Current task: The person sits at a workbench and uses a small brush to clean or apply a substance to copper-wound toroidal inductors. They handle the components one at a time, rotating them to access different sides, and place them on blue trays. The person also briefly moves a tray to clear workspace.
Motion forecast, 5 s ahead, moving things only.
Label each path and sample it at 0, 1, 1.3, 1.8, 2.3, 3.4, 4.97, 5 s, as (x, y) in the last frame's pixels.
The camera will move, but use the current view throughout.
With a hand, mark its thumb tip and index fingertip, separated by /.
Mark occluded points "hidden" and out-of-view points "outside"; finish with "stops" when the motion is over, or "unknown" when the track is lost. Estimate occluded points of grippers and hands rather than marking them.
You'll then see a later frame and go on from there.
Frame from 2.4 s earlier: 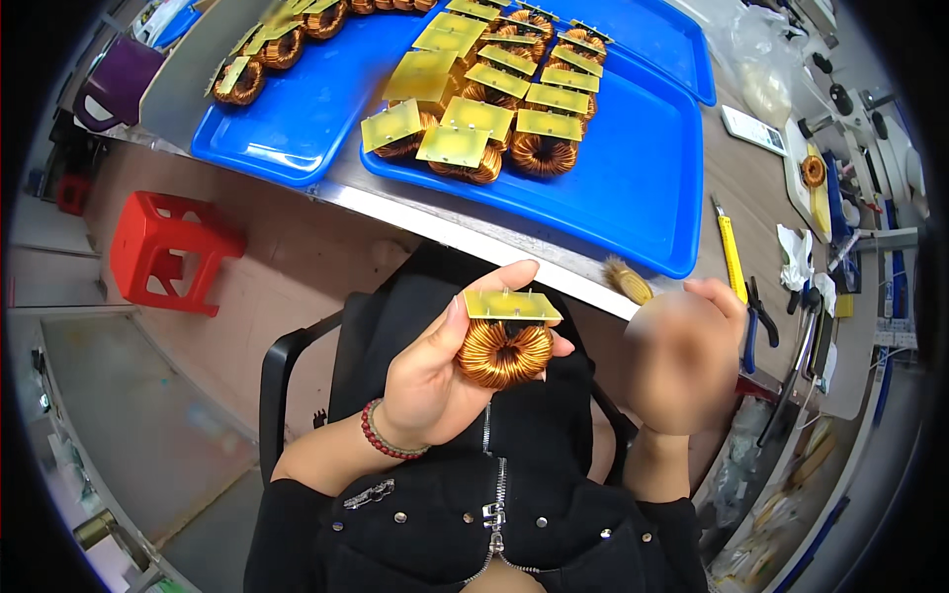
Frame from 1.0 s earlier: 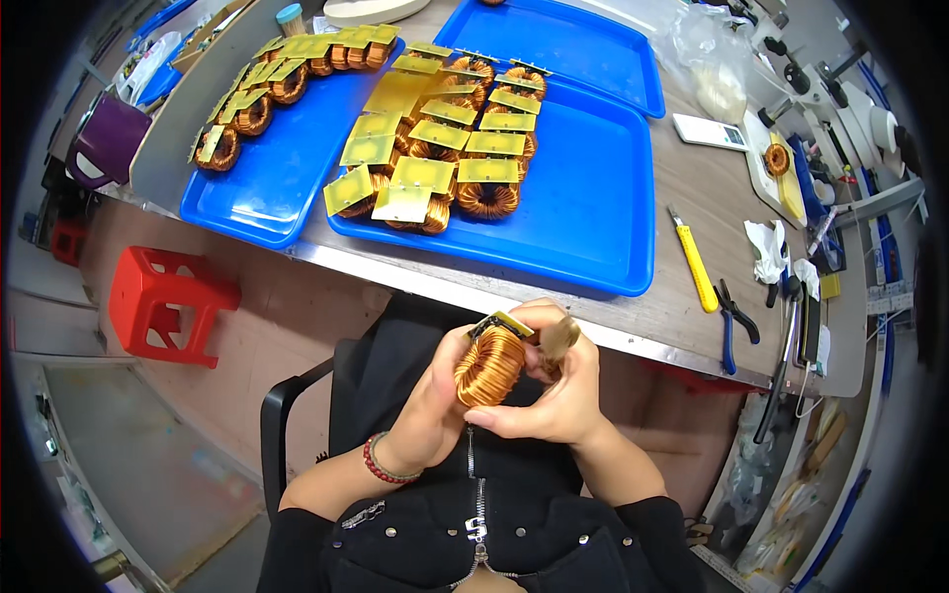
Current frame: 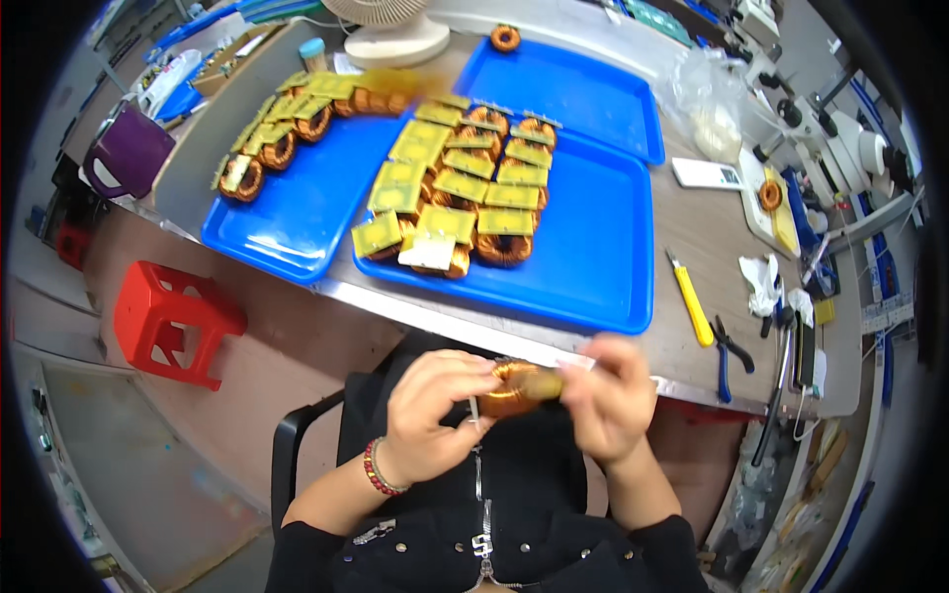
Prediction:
small yellow-handled brush: (556, 384) (561, 311) (591, 320) (557, 365) hidden (524, 367) (580, 422) (577, 423)
copper toroidal inductor with yellow board: (507, 388) (495, 265) stops
copper toroidal inductor with yellow board: (240, 176) (243, 183) (247, 183) (381, 355) (456, 392) (454, 398) (509, 404) (507, 406)
left hand: (488, 407)/(495, 380) (260, 186)/(225, 196) (265, 175)/(243, 181) (422, 371)/(376, 339) (484, 406)/(454, 378) (483, 409)/(458, 379) (508, 424)/(498, 367) (510, 424)/(499, 370)
right hand: (558, 387)/(566, 361) (542, 309)/(546, 266) (577, 325)/(586, 294) (566, 373)/(576, 365) (729, 184)/(790, 120) (504, 374)/(526, 363) (494, 452)/(521, 373) (494, 453)/(519, 377)

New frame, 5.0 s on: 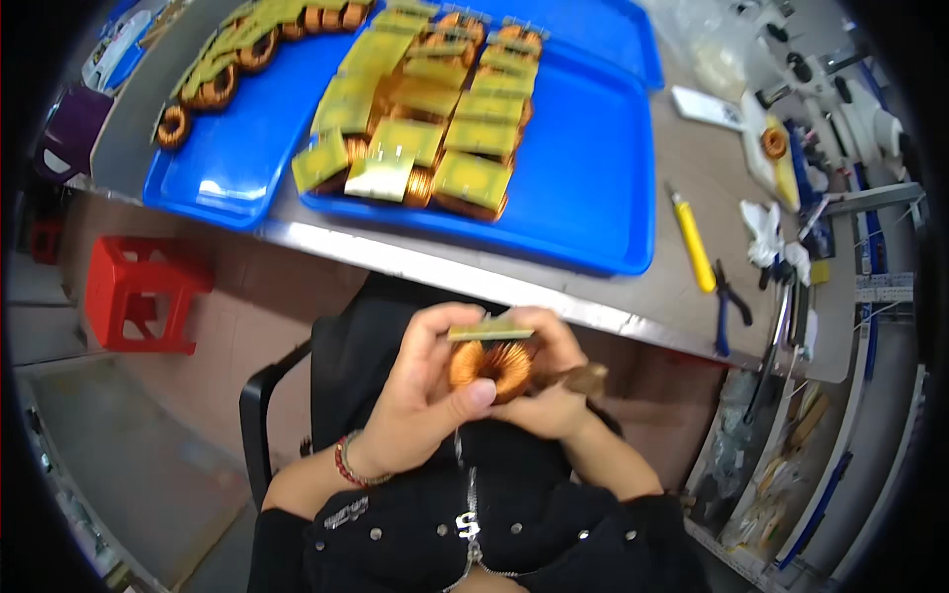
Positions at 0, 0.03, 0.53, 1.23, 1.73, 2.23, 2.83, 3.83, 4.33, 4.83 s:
small yellow-handled brush: (575, 380) (572, 380) outside (575, 354) (564, 345) (560, 348) (543, 370) (553, 378) (532, 376) (644, 409)
copper toroidal inductor with yellow board: (491, 363) (488, 365) (475, 360) (457, 335) (451, 336) (456, 346) (459, 346) (438, 354) stops
left hand: (491, 385)/(476, 314) (493, 384)/(478, 318) (483, 364)/(470, 314) (486, 367)/(455, 289) (490, 371)/(452, 298) (495, 382)/(455, 308) (484, 379)/(451, 318) (475, 389)/(433, 306) (468, 389)/(428, 312) (477, 403)/(446, 310)

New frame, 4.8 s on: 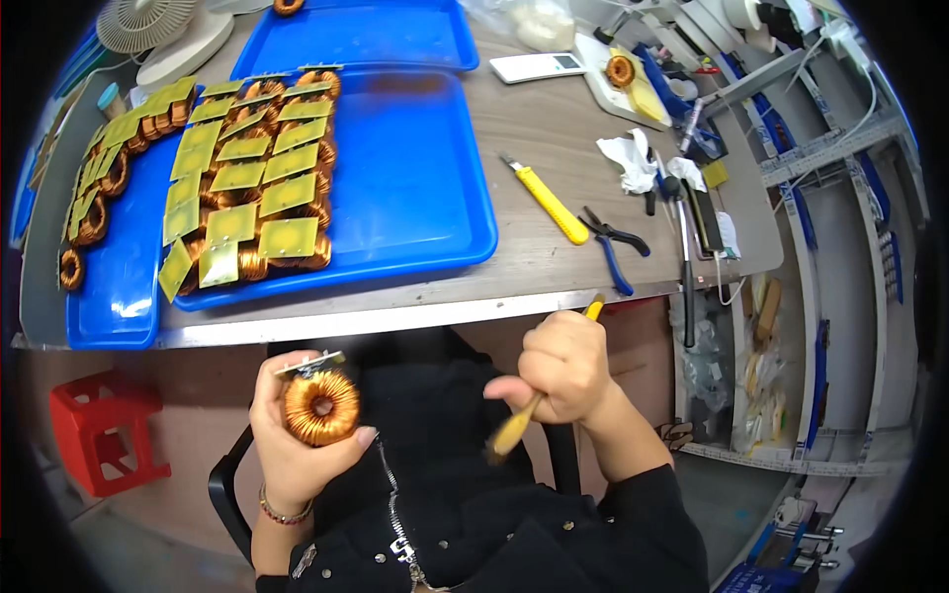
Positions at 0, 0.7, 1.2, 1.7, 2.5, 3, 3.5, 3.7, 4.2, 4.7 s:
small yellow-handled brush: (541, 388) (487, 351) (493, 348) (442, 407) (475, 295) (449, 337) (473, 313) (412, 390) (372, 424) (449, 315)
copper toroidal inductor with yellow board: (320, 403) (384, 403) (373, 404) (343, 398) (347, 395) (333, 384) (321, 410) (346, 403) (308, 431) (326, 395)
left hand: (374, 433)/(319, 359) (405, 451)/(390, 370) (390, 437)/(370, 365) (380, 405)/(317, 366) (388, 410)/(326, 358) (329, 381)/(316, 343) (309, 422)/(301, 363) (330, 417)/(322, 362) (245, 390)/(313, 366) (257, 374)/(319, 329)
right hand: (485, 389)/(545, 378) (460, 450)/(480, 405) (462, 434)/(483, 397) (411, 426)/(423, 413) (461, 288)/(460, 293) (437, 333)/(444, 325) (436, 308)/(443, 300) (410, 376)/(414, 364) (356, 435)/(358, 418) (438, 309)/(430, 308)

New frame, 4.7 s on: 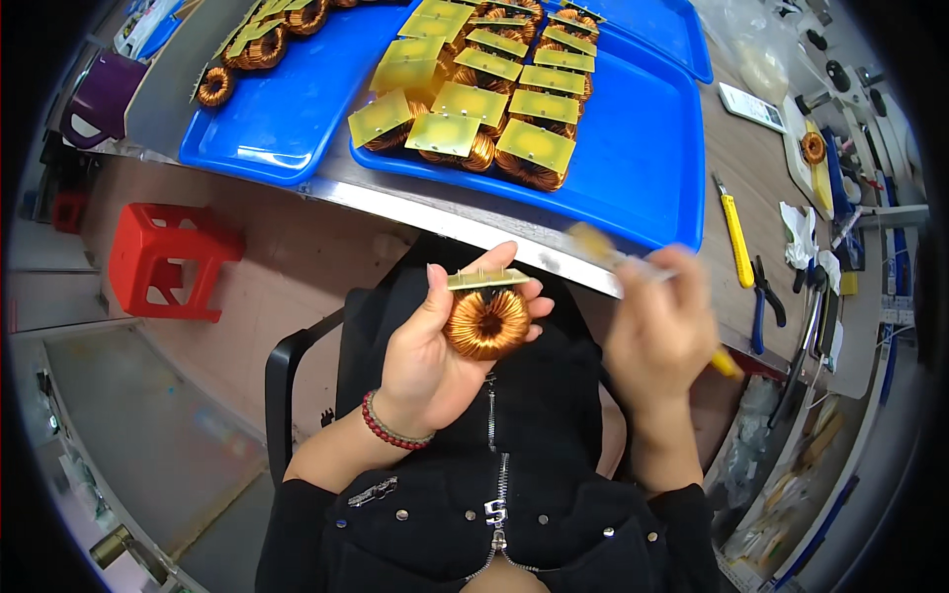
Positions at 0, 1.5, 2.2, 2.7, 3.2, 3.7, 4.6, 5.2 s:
small yellow-handled brush: (645, 294) (656, 287) (574, 343) (580, 307) (641, 380) (656, 298) (679, 307) (674, 308)
copper toroidal inductor with yellow board: (486, 317) (491, 330) (499, 341) (518, 314) (503, 315) (545, 353) (620, 64) (627, 51)
left hand: (421, 264)/(508, 248) (423, 276)/(508, 247) (464, 270)/(532, 300) (550, 376)/(476, 265) (526, 356)/(484, 298) (555, 392)/(544, 329) (632, 83)/(643, 60) (210, 95)/(175, 105)
right hand: (636, 284)/(632, 279) (641, 287)/(655, 280) (513, 391)/(544, 278) (538, 342)/(512, 282) (670, 319)/(678, 313) (656, 256)/(669, 262) (677, 272)/(681, 273) (659, 273)/(667, 281)

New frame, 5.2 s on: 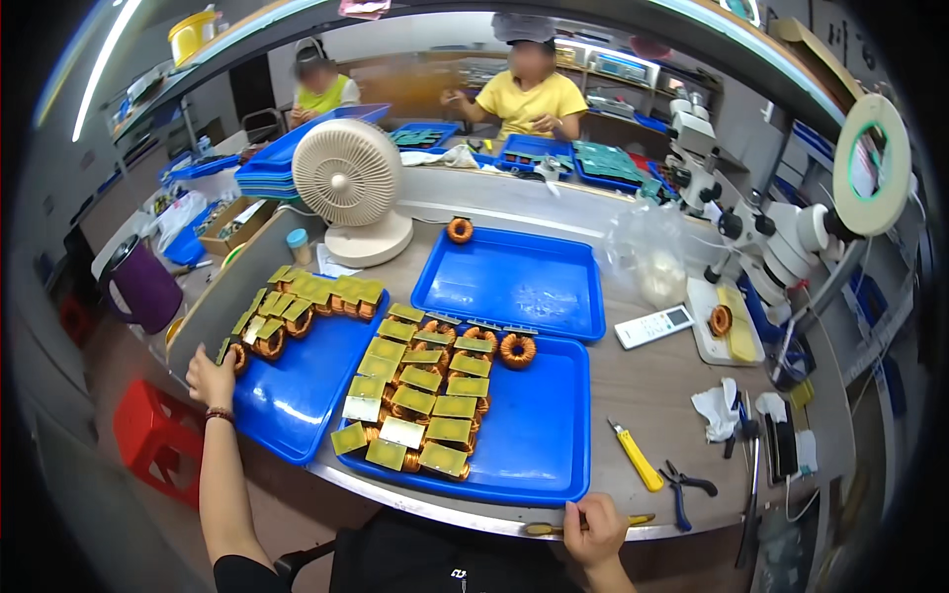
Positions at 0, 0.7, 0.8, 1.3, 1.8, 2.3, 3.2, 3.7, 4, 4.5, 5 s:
small yellow-handled brush: (587, 525) (570, 508) (512, 548) (549, 536) outside (496, 591) (564, 558) outside outside (517, 559) (502, 582)
copper toroidal inductor with yellow board: (233, 356) (337, 511) (420, 543) (449, 562) (465, 574) (456, 565) (452, 562) (457, 551) (440, 544) (435, 545) (443, 552)
left hand: (230, 354)/(202, 348) (355, 519)/(328, 495) (430, 547)/(409, 522) (457, 577)/(441, 550) (465, 578)/(448, 532) (420, 545)/(453, 515) (416, 555)/(444, 533) (446, 568)/(448, 531) (408, 542)/(433, 515) (396, 531)/(426, 513) (410, 548)/(432, 528)
right hand: (570, 505)/(577, 508) (570, 508)/(584, 506) (510, 546)/(532, 543) (536, 532)/(543, 533) outside/(477, 549) (454, 587)/(484, 532) (517, 590)/(564, 535) outside outside (484, 585)/(526, 558) (492, 576)/(489, 574)

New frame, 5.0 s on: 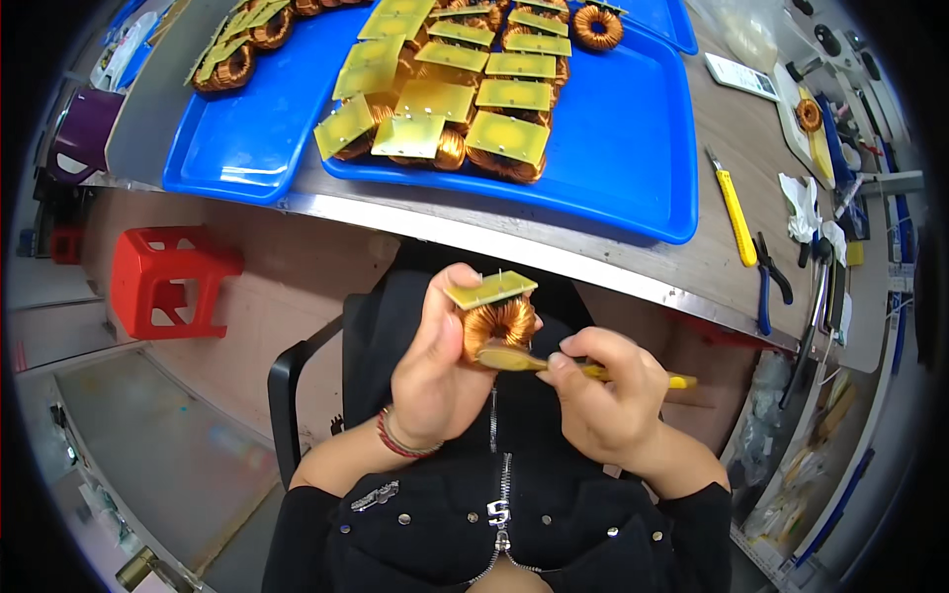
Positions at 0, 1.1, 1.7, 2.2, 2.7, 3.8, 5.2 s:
small yellow-handled brush: (578, 369) (591, 340) (726, 239) (725, 253) (730, 264) stops
copper toroidal inductor with yellow board: (495, 319) (505, 311) (435, 309) (249, 152) (237, 155) stops
left hand: (446, 317)/(476, 275) (461, 294)/(490, 267) (389, 327)/(408, 261) (265, 158)/(246, 108) unknown
right hand: (566, 359)/(568, 357) (573, 338)/(582, 336) (725, 252)/(729, 227) (723, 249)/(732, 237) (711, 429)/(766, 414) unknown

